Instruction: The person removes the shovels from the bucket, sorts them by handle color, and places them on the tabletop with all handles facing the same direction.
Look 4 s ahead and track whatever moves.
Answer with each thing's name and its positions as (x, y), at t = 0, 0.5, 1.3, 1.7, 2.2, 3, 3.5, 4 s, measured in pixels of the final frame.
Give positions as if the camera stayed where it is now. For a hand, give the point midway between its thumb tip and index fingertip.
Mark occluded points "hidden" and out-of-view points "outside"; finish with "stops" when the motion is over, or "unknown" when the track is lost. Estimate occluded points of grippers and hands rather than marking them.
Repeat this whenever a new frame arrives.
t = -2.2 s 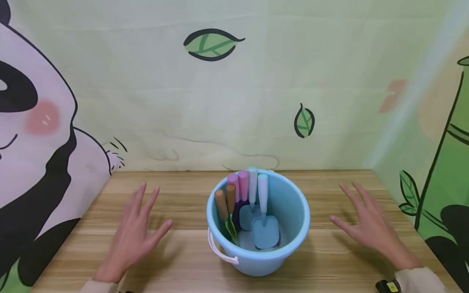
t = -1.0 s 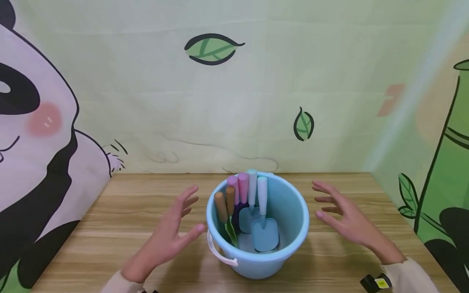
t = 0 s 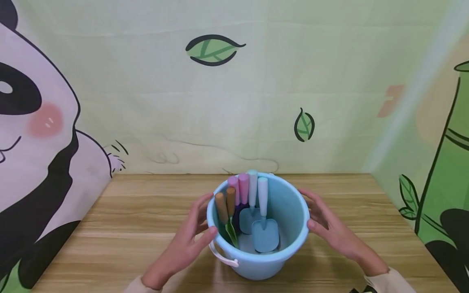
light blue plastic bucket: (258, 231) (258, 231) (249, 228) (235, 226) (218, 225) (189, 226) (176, 226) (172, 227)
light blue toy shovel: (264, 221) (264, 221) (256, 217) (243, 215) (228, 214) (202, 214) (191, 215) (187, 215)
light blue toy shovel: (252, 210) (252, 210) (244, 208) (231, 206) (216, 206) (189, 206) (177, 208) (174, 208)
left hand: (214, 205) (215, 205) (207, 205) (194, 204) (177, 205) (149, 208) (136, 211) (132, 212)
right hand: (295, 200) (294, 200) (285, 196) (270, 192) (254, 190) (226, 188) (215, 187) (211, 187)

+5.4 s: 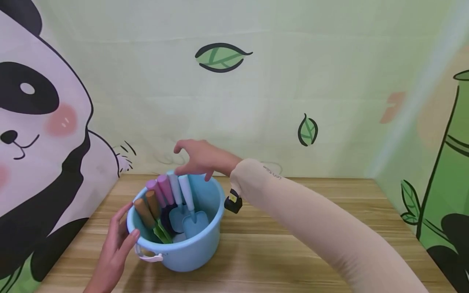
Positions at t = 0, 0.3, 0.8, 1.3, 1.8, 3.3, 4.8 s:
light blue toy shovel: (193, 214) (193, 214) (193, 214) (192, 216) (192, 216) (176, 186) (264, 145)
right hand: (178, 162) (176, 169) (177, 176) (178, 180) (180, 181) (176, 151) (262, 108)

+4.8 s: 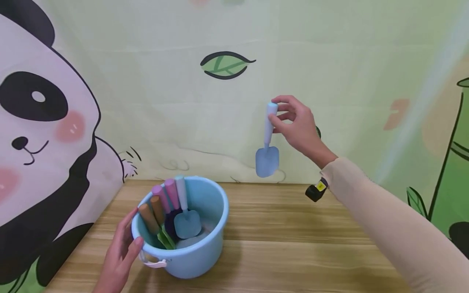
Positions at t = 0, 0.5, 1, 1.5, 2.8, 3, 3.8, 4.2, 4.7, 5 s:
light blue toy shovel: (267, 148) (305, 164) (330, 182) (345, 198) (365, 232) (367, 235) (370, 239) (369, 238) (366, 241) (366, 241)
left hand: (147, 214) (147, 215) (146, 216) (143, 217) (140, 219) (139, 219) stops
right hand: (265, 113) (297, 130) (320, 147) (330, 164) (342, 196) (343, 199) (344, 203) (344, 203) (343, 199) (342, 191)

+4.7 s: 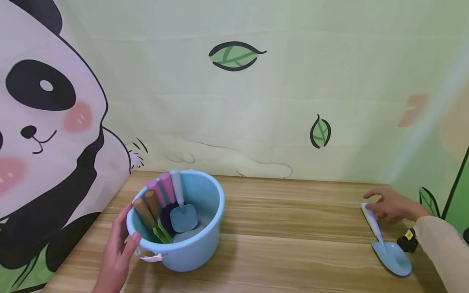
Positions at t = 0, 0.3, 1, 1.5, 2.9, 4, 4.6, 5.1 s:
right hand: (351, 197) (350, 190) (332, 175) (311, 163) (251, 137) (200, 142) (180, 157) (174, 167)

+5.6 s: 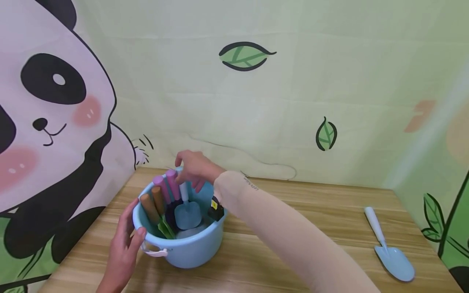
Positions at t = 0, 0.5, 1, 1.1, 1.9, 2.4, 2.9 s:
light blue toy shovel: (186, 203) (187, 204) (187, 203) (187, 204) (192, 189) (198, 168) (215, 141)
right hand: (178, 172) (179, 174) (182, 175) (182, 175) (188, 159) (195, 134) (216, 105)

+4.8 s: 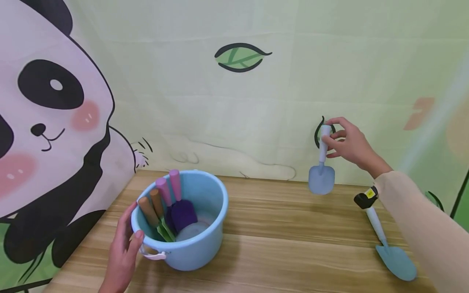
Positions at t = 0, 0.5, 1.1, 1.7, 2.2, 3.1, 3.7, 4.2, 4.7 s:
light blue toy shovel: (322, 167) (338, 182) (349, 197) (356, 218) (359, 229) (361, 244) stops
right hand: (313, 133) (328, 146) (337, 161) (339, 179) (338, 190) (337, 204) stops

